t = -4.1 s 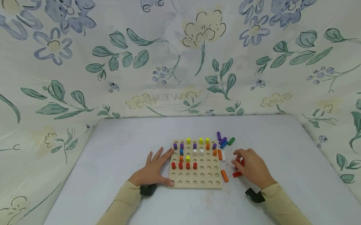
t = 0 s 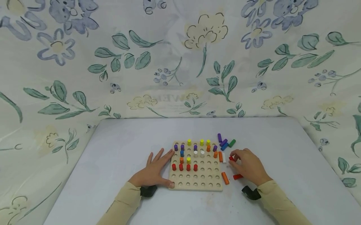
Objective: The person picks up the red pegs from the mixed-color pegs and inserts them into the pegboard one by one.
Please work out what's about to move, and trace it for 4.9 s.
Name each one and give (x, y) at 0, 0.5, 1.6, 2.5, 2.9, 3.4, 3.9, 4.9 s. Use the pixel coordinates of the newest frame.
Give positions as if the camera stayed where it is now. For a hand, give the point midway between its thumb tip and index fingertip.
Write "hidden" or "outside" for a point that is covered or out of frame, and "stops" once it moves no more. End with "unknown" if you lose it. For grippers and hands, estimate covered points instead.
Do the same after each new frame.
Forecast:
red wooden peg: (232, 159) (228, 159) (219, 159) (213, 160) (211, 161) (209, 162) (206, 164) (203, 166)
right hand: (220, 160) (216, 160) (207, 159) (202, 162) (200, 162) (198, 163) (196, 165) (193, 168)

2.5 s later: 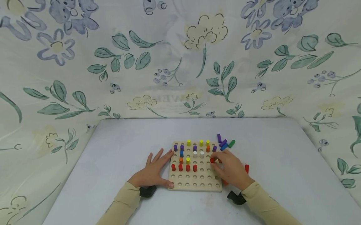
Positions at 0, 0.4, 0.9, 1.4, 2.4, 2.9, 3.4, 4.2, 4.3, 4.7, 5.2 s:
red wooden peg: (213, 161) (211, 161) (208, 163) (206, 164) (203, 167) stops
right hand: (201, 162) (200, 162) (197, 164) (195, 165) (192, 168) (192, 168) (192, 168) (202, 165) (203, 165) (209, 164) (215, 161)

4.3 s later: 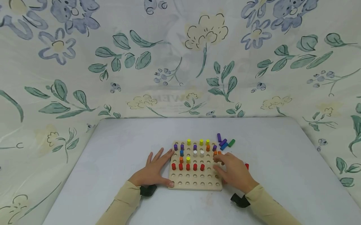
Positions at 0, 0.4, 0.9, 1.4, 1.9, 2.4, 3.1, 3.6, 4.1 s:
right hand: (203, 164) (209, 163) (215, 161) (222, 159) (229, 160) (234, 161) (236, 162) (236, 163) (235, 165)

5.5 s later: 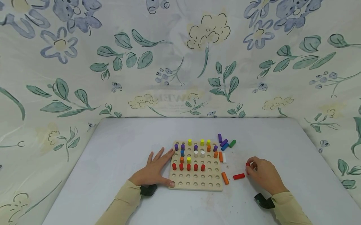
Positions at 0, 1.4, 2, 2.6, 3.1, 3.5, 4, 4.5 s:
red wooden peg: (248, 165) (243, 163) (239, 163) (233, 163) (230, 163) (227, 163) (223, 163) (219, 164)
right hand: (236, 165) (231, 164) (228, 163) (223, 162) (219, 162) (216, 162) (212, 163) (209, 164)

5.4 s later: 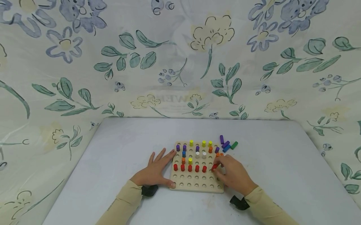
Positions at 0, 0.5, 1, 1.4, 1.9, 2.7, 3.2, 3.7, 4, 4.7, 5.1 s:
right hand: (204, 168) (202, 169) (202, 169) (202, 170) (201, 169) (204, 168) (209, 167) (215, 165) (219, 165) (224, 172) (226, 175)

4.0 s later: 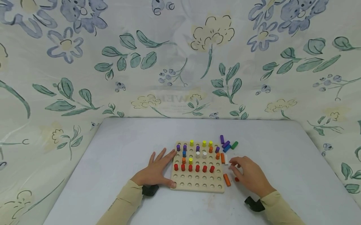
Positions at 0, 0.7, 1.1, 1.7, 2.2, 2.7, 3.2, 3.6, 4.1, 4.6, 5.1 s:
red wooden peg: (237, 179) (237, 179) (237, 179) (237, 179) (240, 178) (240, 178) (239, 175) (238, 173) (236, 170) (235, 168) (233, 166)
right hand: (220, 165) (224, 172) (226, 175) (227, 178) (227, 179) (228, 178) (227, 175) (226, 173) (224, 170) (223, 168) (221, 165)

